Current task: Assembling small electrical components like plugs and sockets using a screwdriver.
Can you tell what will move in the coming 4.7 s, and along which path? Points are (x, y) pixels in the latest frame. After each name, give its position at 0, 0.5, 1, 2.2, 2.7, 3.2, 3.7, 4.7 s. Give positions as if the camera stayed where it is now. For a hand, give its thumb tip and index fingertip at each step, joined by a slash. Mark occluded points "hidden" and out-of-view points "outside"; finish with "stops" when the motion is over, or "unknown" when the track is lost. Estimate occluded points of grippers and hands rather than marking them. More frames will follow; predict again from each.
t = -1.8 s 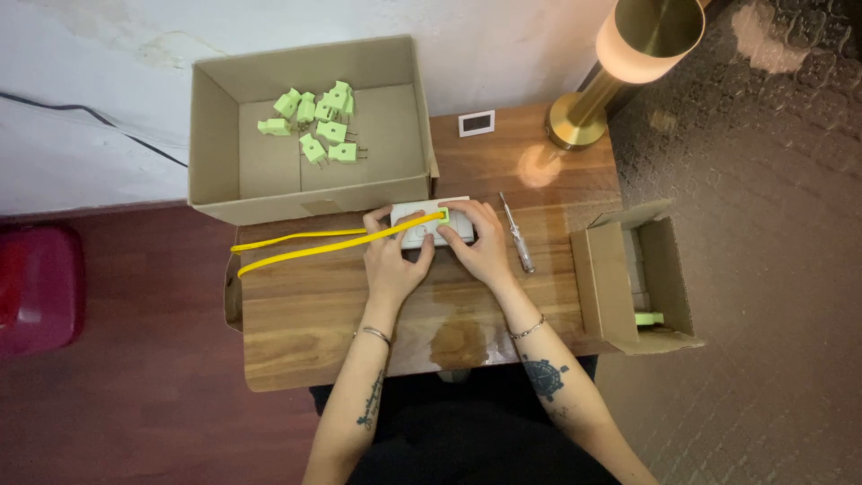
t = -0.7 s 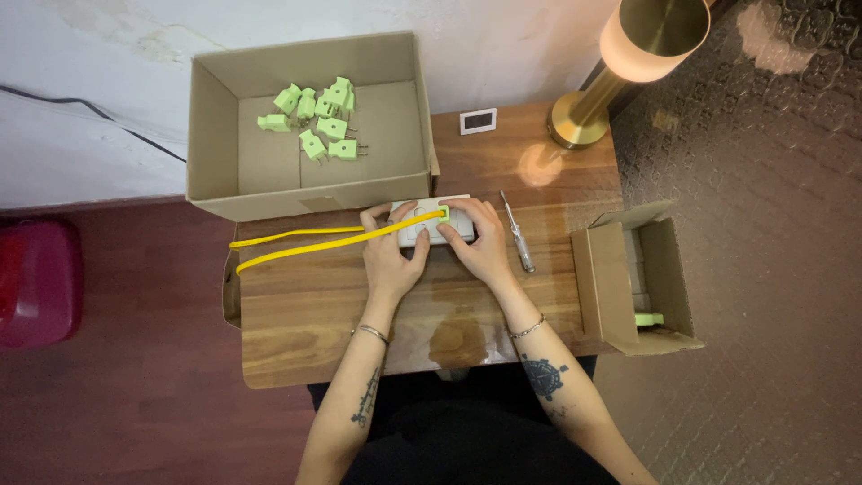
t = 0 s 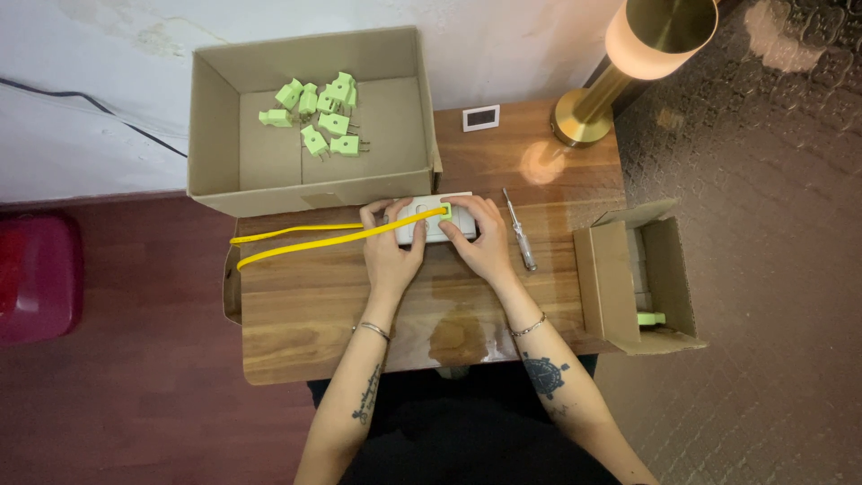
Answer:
left hand: (422, 223)/(411, 202) (425, 222)/(409, 200) (432, 222)/(408, 199) (445, 235)/(426, 199) stops

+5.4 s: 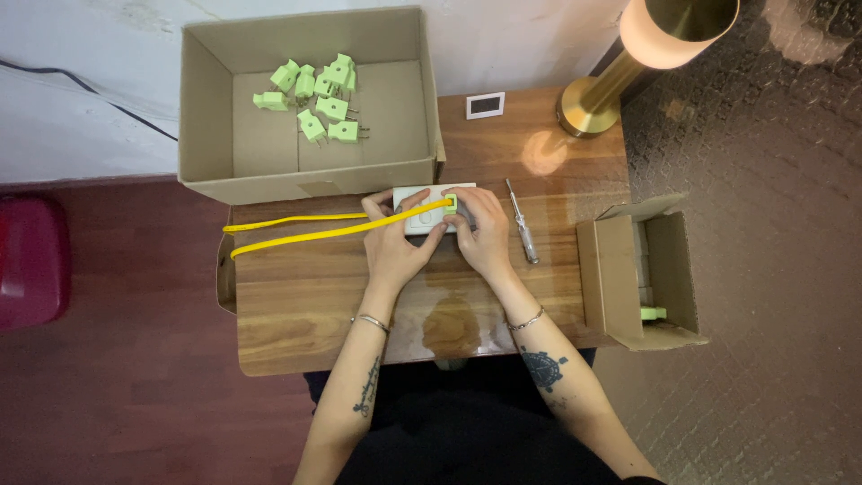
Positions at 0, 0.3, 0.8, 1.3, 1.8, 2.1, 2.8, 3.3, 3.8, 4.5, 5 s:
green plug with yellow cable: (450, 203) (452, 203) (452, 205) (476, 224) (474, 259) stops
clear-handled screwdriver: (523, 224) (523, 224) (523, 224) (523, 224) (523, 224) (523, 224) (529, 222) (540, 229) (522, 246) (505, 239) (495, 239)
left hand: (446, 229)/(428, 192) (445, 229)/(427, 190) (443, 228)/(425, 192) (445, 229)/(412, 192) (467, 313)/(462, 301) (469, 278)/(469, 259) (484, 270)/(476, 251) stops
right hand: (443, 212)/(447, 194) (443, 213)/(448, 195) (445, 213)/(447, 196) (470, 233)/(474, 209) (470, 269)/(472, 255) (475, 272)/(476, 260) (521, 242)/(537, 235) (529, 237)/(543, 235) (500, 245)/(514, 242) (485, 239)/(506, 237) (478, 244)/(496, 244)

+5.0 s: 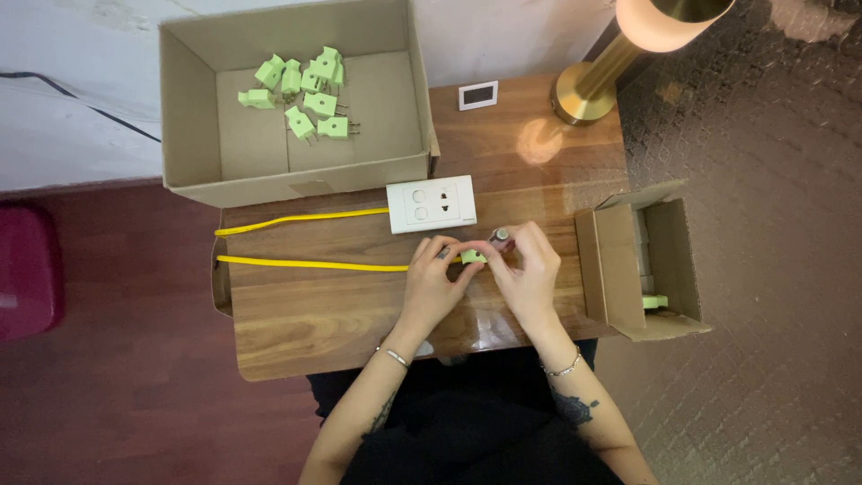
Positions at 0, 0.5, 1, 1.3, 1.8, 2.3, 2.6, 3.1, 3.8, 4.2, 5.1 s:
clear-handled screwdriver: (496, 241) (497, 239) (503, 250) (498, 250) (493, 245) (507, 252) stops
right hand: (477, 240)/(495, 239) (479, 241)/(486, 238) (501, 247)/(486, 222) (481, 254)/(499, 241) (493, 245)/(476, 226) (476, 257)/(484, 243) (494, 245)/(471, 231) (474, 259)/(480, 246) (472, 264)/(480, 247) (494, 251)/(474, 236) (477, 269)/(480, 225)

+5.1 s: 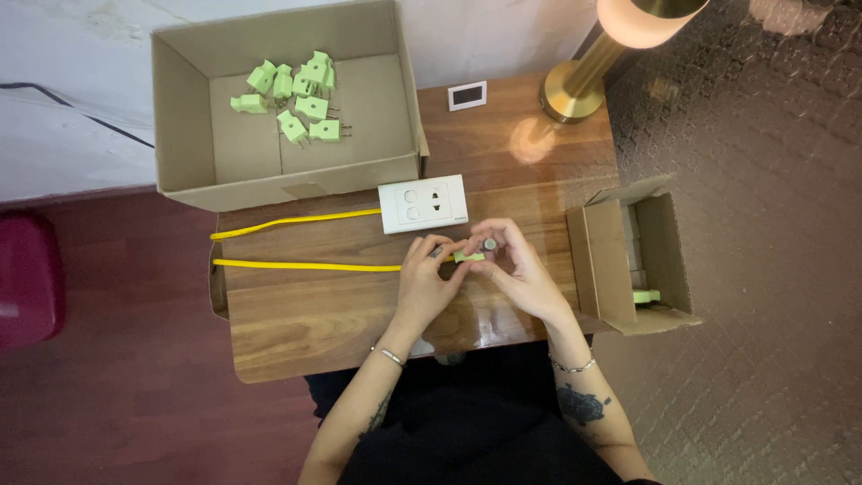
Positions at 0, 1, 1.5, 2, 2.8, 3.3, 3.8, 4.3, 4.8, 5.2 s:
right hand: (468, 265)/(471, 222) (470, 261)/(469, 249) (488, 247)/(473, 222) (473, 259)/(473, 246) (469, 259)/(476, 244) (484, 245)/(468, 221) (473, 256)/(470, 246) (459, 267)/(459, 230) (477, 248)/(460, 232) (464, 264)/(469, 236)

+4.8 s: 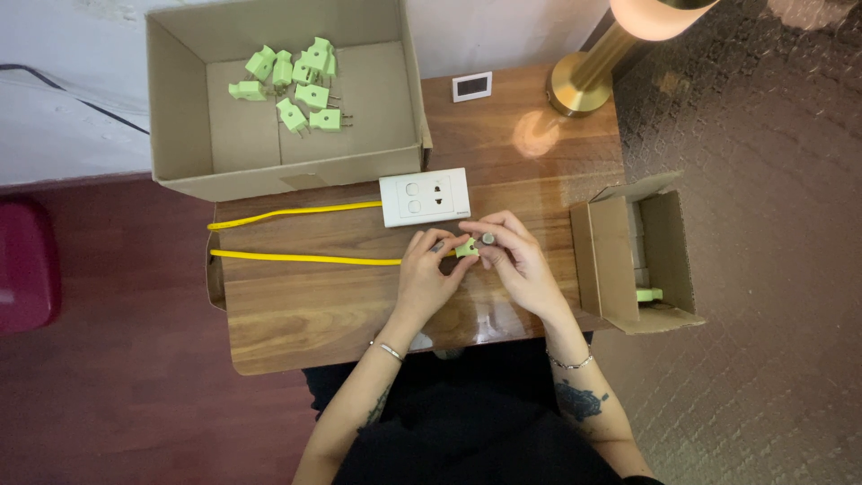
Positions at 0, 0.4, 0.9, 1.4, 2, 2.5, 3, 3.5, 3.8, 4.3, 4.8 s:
clear-handled screwdriver: (483, 241) (488, 247) (485, 240) (484, 244) (492, 236) (524, 209) (508, 206) stops
left hand: (475, 259)/(466, 241) (473, 259)/(464, 242) (475, 259)/(467, 240) (475, 259)/(466, 241) (475, 259)/(467, 240) (470, 260)/(467, 241) (468, 262)/(465, 240) (466, 262)/(465, 240) (467, 274)/(467, 253) stops
right hand: (480, 243)/(463, 226) (466, 259)/(472, 230) (483, 244)/(468, 224) (472, 253)/(471, 236) (483, 240)/(480, 224) (518, 211)/(529, 205) (512, 225)/(517, 216) (498, 244)/(492, 238) (501, 241)/(495, 236) (487, 262)/(482, 245) (475, 268)/(475, 248)

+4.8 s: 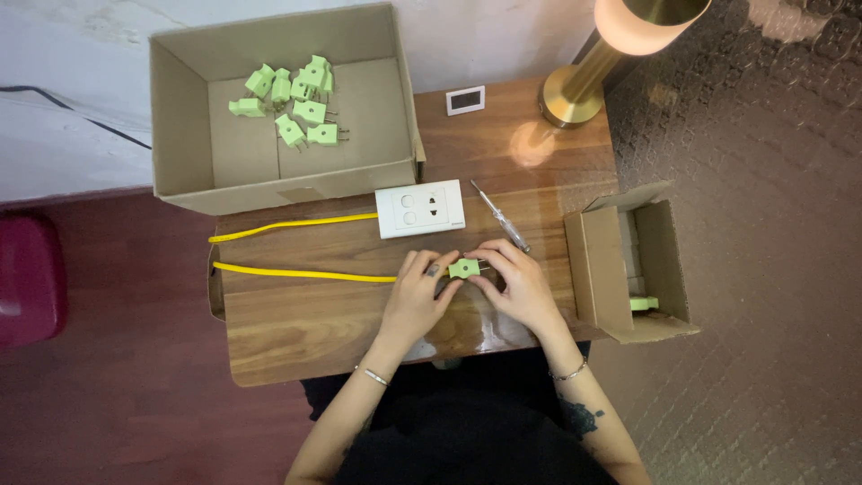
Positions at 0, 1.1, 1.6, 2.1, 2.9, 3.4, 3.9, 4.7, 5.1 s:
green plug cover: hidden (462, 268) (475, 241) (473, 248) (470, 249) (469, 247) (479, 236) stops
left hand: (456, 284)/(457, 257) (437, 278)/(439, 274) stops
right hand: (469, 278)/(468, 258) (471, 278)/(469, 257) (483, 252)/(485, 231) (484, 253)/(477, 240) (485, 253)/(473, 246) (483, 251)/(471, 243) (488, 248)/(482, 239) (485, 262)/(482, 262) (488, 260)/(484, 261)

